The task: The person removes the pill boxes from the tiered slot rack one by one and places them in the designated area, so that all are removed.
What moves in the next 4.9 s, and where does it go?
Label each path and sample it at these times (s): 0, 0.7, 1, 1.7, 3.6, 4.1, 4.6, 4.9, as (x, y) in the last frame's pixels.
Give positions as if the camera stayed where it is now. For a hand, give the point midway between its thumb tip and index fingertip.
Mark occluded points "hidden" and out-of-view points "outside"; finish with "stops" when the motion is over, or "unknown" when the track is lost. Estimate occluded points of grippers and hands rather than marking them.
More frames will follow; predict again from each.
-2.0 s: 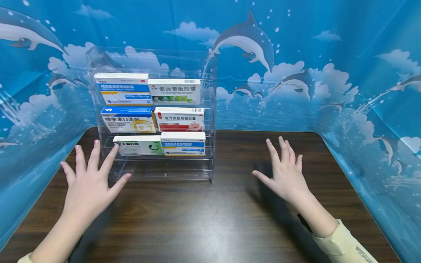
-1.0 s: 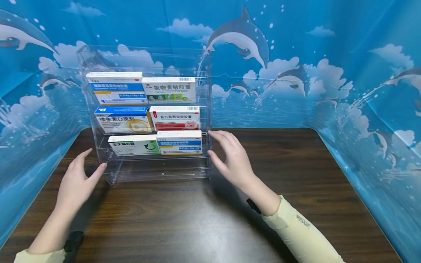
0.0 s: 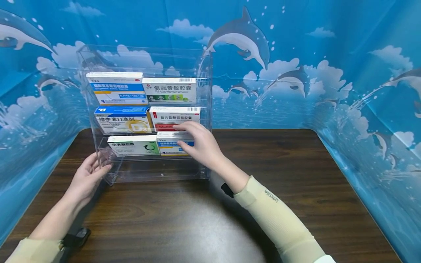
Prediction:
small blue, white and yellow pill box: (178, 144) (177, 147) (177, 147) (183, 123) (235, 148) (231, 146) stops
right hand: (171, 135) (170, 139) (169, 139) (178, 112) (230, 137) (226, 137) stops

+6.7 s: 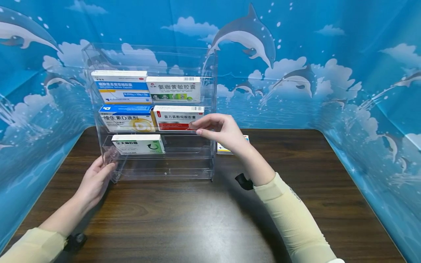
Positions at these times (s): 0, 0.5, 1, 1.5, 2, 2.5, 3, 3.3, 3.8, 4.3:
white and green pill box: (138, 145) (138, 145) (138, 145) (138, 144) (136, 146) (136, 146) (141, 143) (142, 139) (158, 138) (189, 137)
right hand: (190, 128) (165, 138) (159, 139) (156, 139) (152, 142) (152, 143) (154, 137) (159, 133) (177, 130) (208, 127)

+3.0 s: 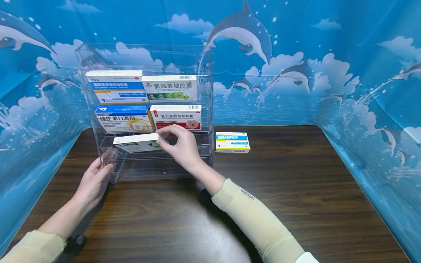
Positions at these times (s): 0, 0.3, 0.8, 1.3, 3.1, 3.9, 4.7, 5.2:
white and green pill box: (138, 143) (139, 139) (156, 138) (187, 136) (270, 141) (268, 144) (266, 144) (264, 144)
right hand: (152, 137) (156, 133) (174, 130) (206, 125) (286, 135) (282, 138) (277, 141) (274, 141)

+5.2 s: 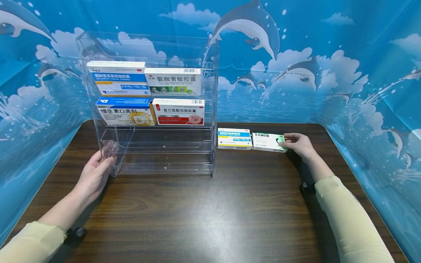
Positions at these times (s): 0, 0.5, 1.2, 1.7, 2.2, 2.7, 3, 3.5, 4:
right hand: (277, 139) (276, 138) (277, 136) (276, 126) (259, 113) (232, 105) (209, 99) (178, 98) (169, 100)

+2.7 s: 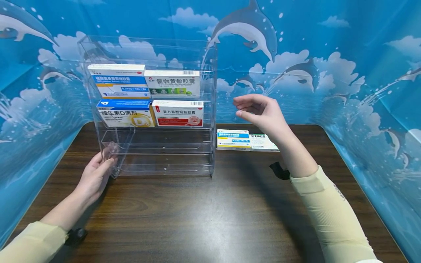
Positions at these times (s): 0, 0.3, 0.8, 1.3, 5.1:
white and red pill box: (178, 114) (178, 114) (178, 114) (178, 114) (243, 161)
right hand: (230, 106) (208, 100) (177, 100) (168, 101) (235, 150)

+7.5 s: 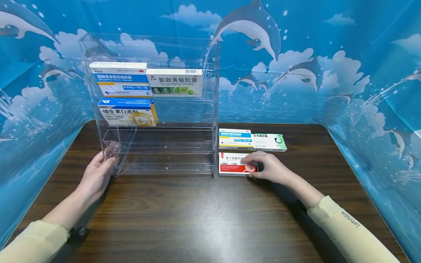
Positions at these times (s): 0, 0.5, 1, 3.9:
white and red pill box: (238, 164) (238, 159) (238, 158) (246, 155)
right hand: (240, 169) (239, 165) (239, 163) (150, 110)

